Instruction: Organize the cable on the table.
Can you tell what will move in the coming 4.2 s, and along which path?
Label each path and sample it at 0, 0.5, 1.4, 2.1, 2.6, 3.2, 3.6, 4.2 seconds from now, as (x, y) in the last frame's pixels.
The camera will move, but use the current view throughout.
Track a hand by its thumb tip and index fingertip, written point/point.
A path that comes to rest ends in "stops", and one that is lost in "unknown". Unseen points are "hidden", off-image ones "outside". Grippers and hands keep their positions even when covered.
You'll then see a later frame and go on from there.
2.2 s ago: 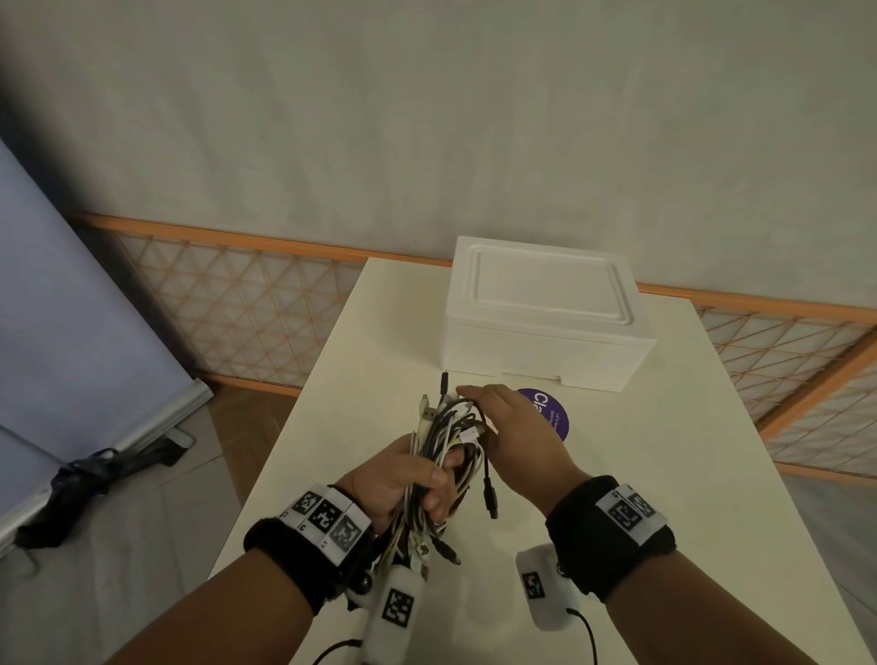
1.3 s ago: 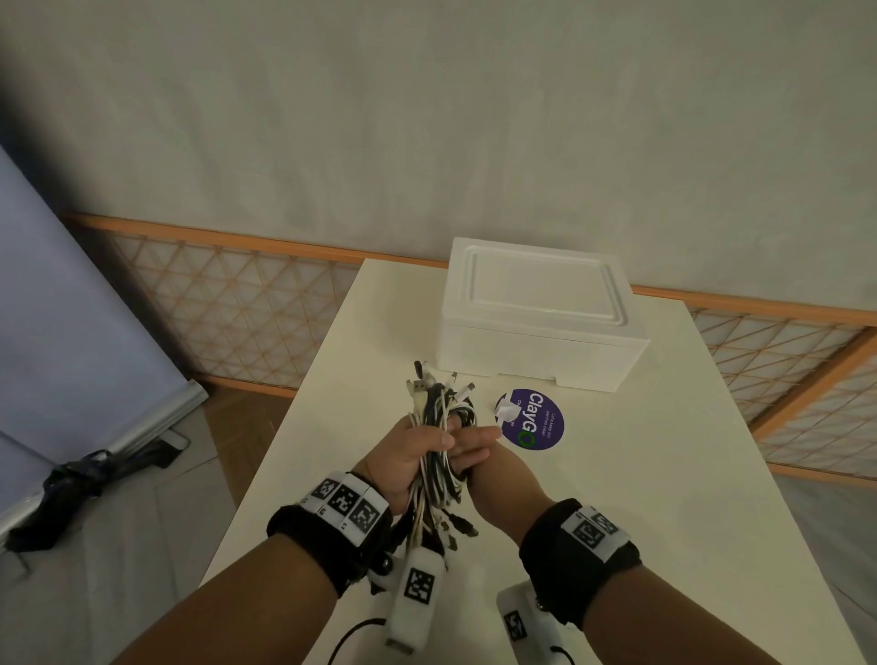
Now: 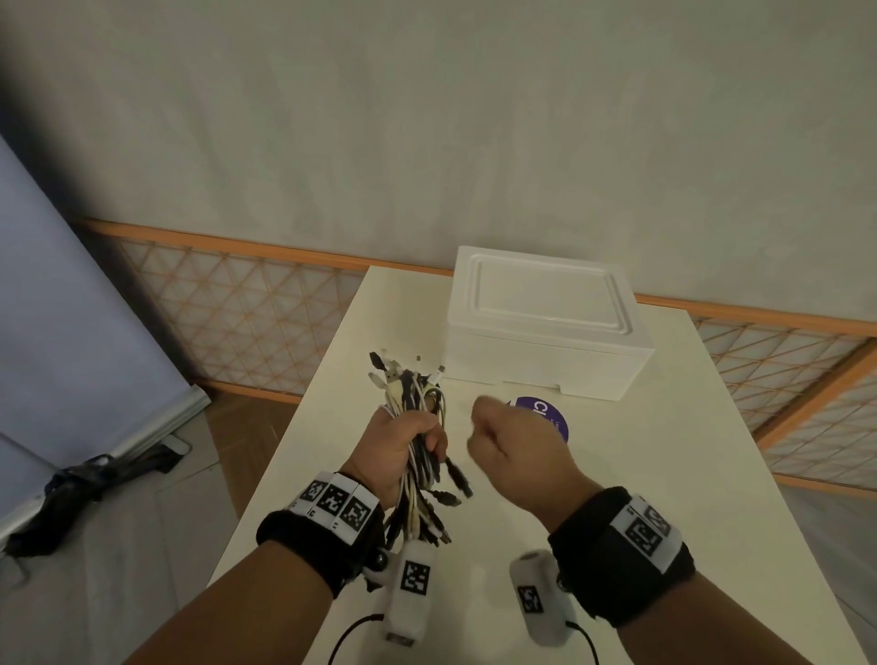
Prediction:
bundle of black and white cables: (415, 441) (443, 464) (444, 463) (455, 441) (444, 435) (418, 430) (411, 422) (423, 426)
left hand: (437, 422)/(432, 436) (467, 487)/(465, 494) (469, 484)/(462, 490) (451, 436)/(459, 441) (439, 429)/(429, 435) (408, 409)/(388, 413) (394, 393)/(376, 401) (426, 404)/(422, 412)
right hand: (472, 430)/(482, 439) (420, 444)/(418, 417) (424, 452)/(427, 420) (455, 425)/(450, 377) (475, 388)/(471, 362) (483, 463)/(462, 425) (465, 484)/(444, 455) (433, 484)/(428, 428)

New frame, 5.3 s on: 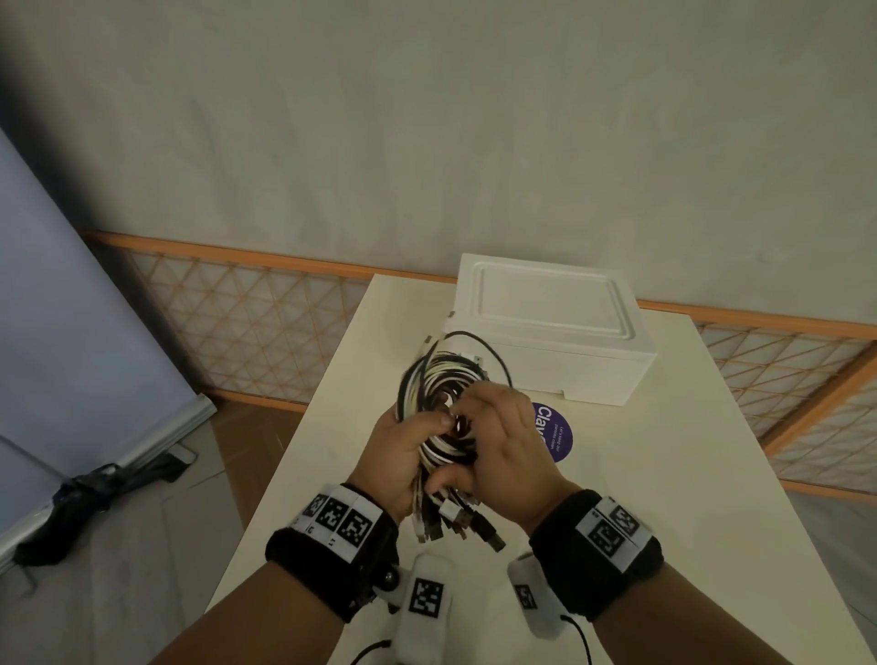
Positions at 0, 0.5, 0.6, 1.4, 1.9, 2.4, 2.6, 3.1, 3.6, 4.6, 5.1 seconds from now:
bundle of black and white cables: (444, 418) (434, 413) (417, 407) (427, 421) (440, 419) (453, 451) (458, 456) (473, 457) (471, 445) (472, 427) (471, 420)
left hand: (457, 421)/(466, 402) (440, 419)/(441, 396) (422, 404)/(424, 390) (439, 402)/(438, 405) (467, 440)/(457, 400) (469, 473)/(478, 432) (466, 478)/(475, 436) (464, 438)/(466, 430) (463, 429)/(470, 408) (453, 416)/(456, 406) (450, 405)/(451, 399)
right hand: (429, 470)/(454, 399) (506, 399)/(499, 378) (512, 416)/(490, 406) (439, 462)/(442, 467) (436, 456)/(454, 457) (417, 461)/(421, 410) (450, 466)/(449, 424) (456, 419)/(473, 420) (480, 455)/(475, 411) (479, 432)/(474, 416) (465, 425)/(467, 403)

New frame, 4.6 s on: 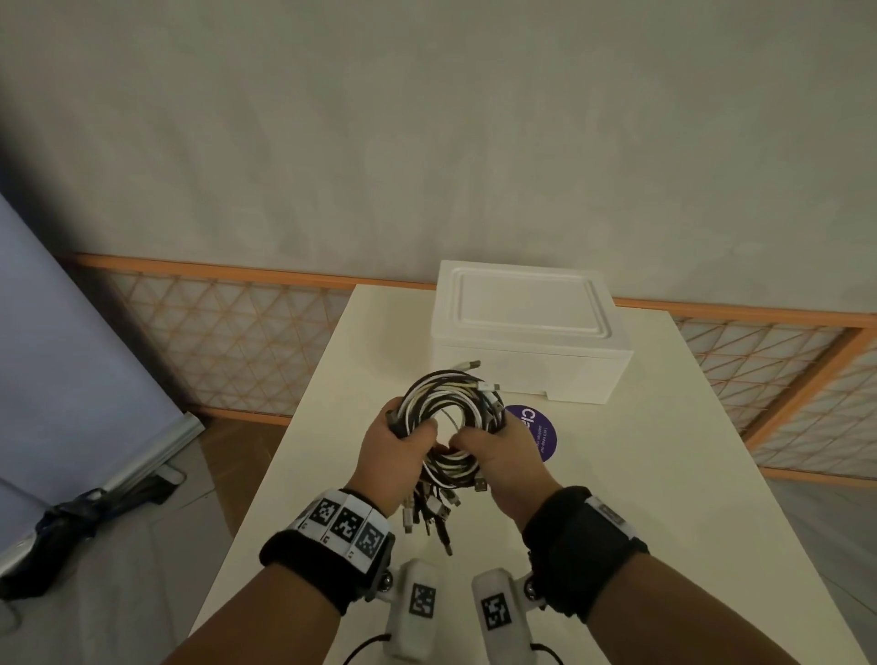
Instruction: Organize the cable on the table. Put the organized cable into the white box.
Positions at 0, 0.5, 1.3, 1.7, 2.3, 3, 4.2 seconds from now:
bundle of black and white cables: (449, 433) (447, 427) (384, 473) (387, 462) (391, 446) (504, 365) (482, 404)
white box drawer: (528, 370) (528, 370) (528, 370) (530, 359) (538, 414) stops
left hand: (430, 424)/(433, 413) (427, 413)/(427, 406) (370, 469)/(368, 460) unknown
right hand: (457, 438)/(451, 423) (441, 432)/(443, 410) (487, 425)/(486, 427) (512, 367)/(514, 368) (505, 483)/(508, 493) (514, 349)/(508, 339) (467, 385)/(453, 351)

